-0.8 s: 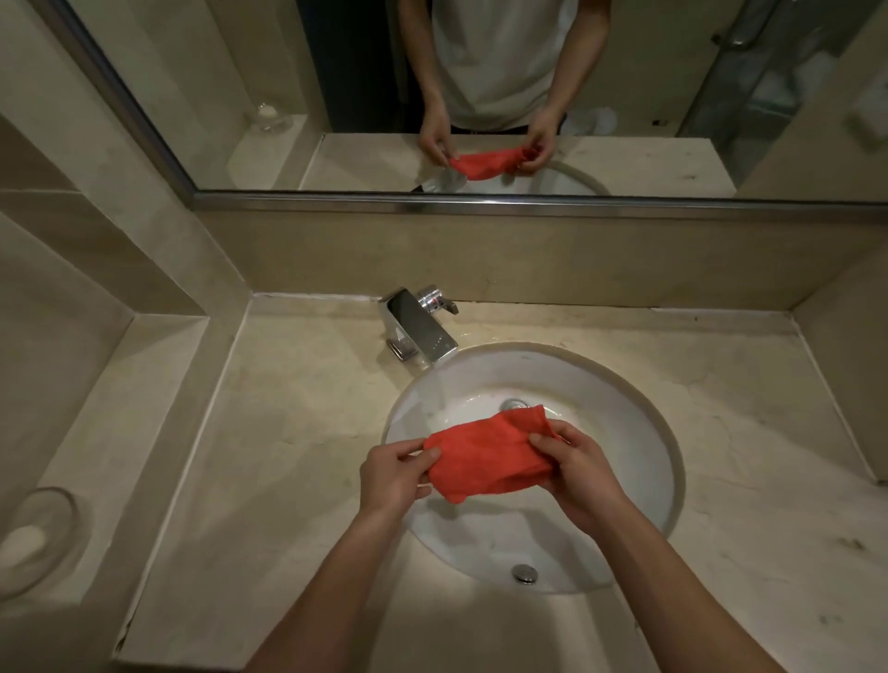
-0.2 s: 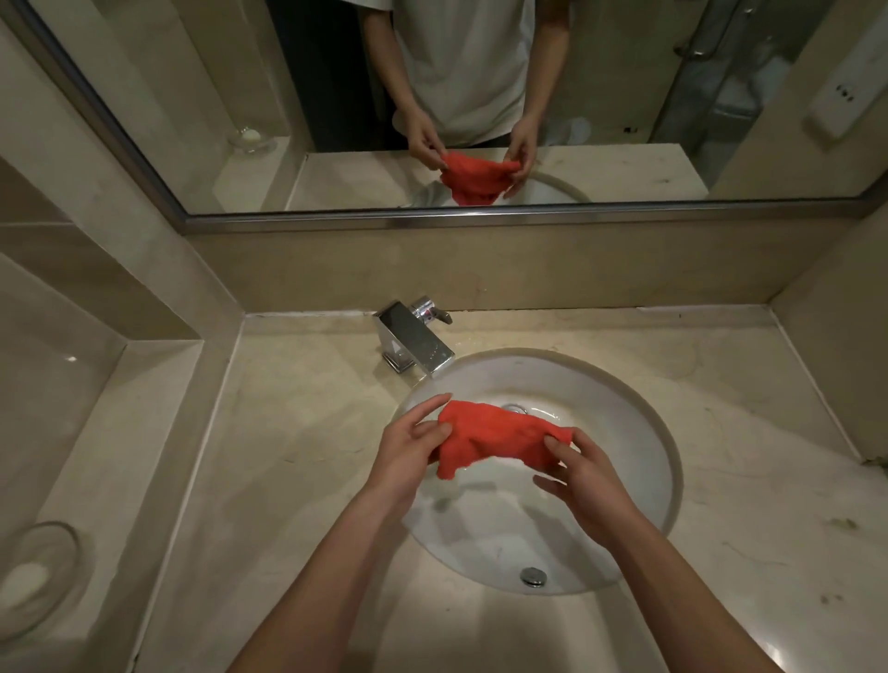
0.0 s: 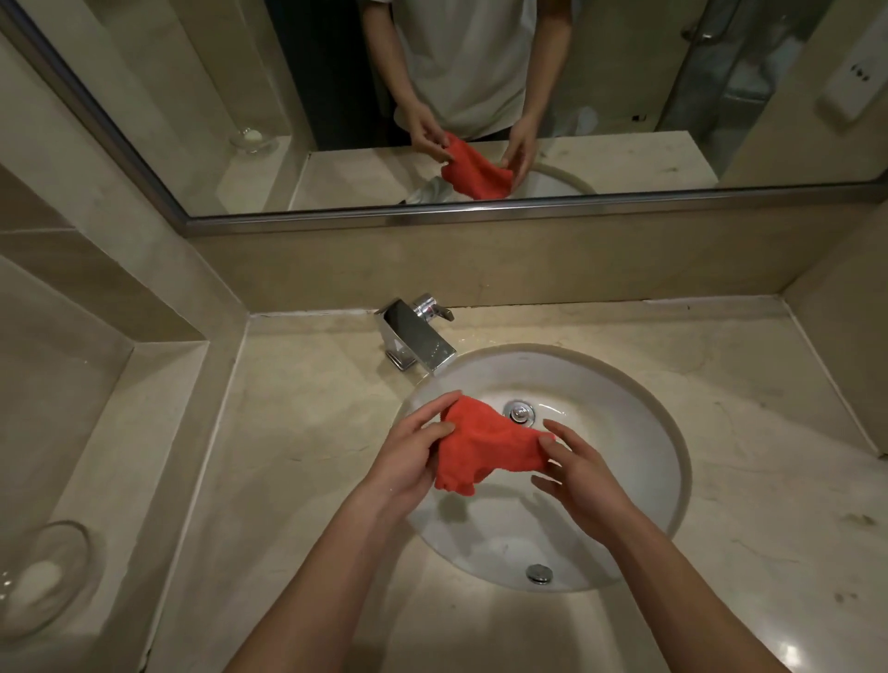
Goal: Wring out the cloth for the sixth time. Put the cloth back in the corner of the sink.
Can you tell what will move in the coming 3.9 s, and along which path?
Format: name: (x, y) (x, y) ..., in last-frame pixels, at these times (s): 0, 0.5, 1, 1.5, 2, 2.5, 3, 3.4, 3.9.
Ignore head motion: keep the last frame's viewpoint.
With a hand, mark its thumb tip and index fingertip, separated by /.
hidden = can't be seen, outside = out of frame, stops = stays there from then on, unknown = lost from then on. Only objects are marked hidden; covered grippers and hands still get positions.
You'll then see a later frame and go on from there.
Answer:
red cloth: (483, 443) (486, 440) (472, 437) (479, 425) (481, 410) (460, 447) (437, 455) (280, 444) (138, 404)
left hand: (455, 425)/(466, 394) (463, 413)/(470, 388) (460, 414)/(466, 376) (436, 419)/(439, 375) (429, 418)/(434, 371) (400, 431)/(407, 432) (395, 462)/(388, 433) (251, 488)/(232, 458) (131, 441)/(87, 433)
right hand: (540, 436)/(536, 423) (521, 417)/(493, 424) (509, 432)/(480, 437) (546, 409)/(534, 399) (535, 421)/(539, 378) (509, 424)/(513, 445) (471, 436)/(480, 416) (310, 400)/(310, 377) (144, 361)/(148, 343)

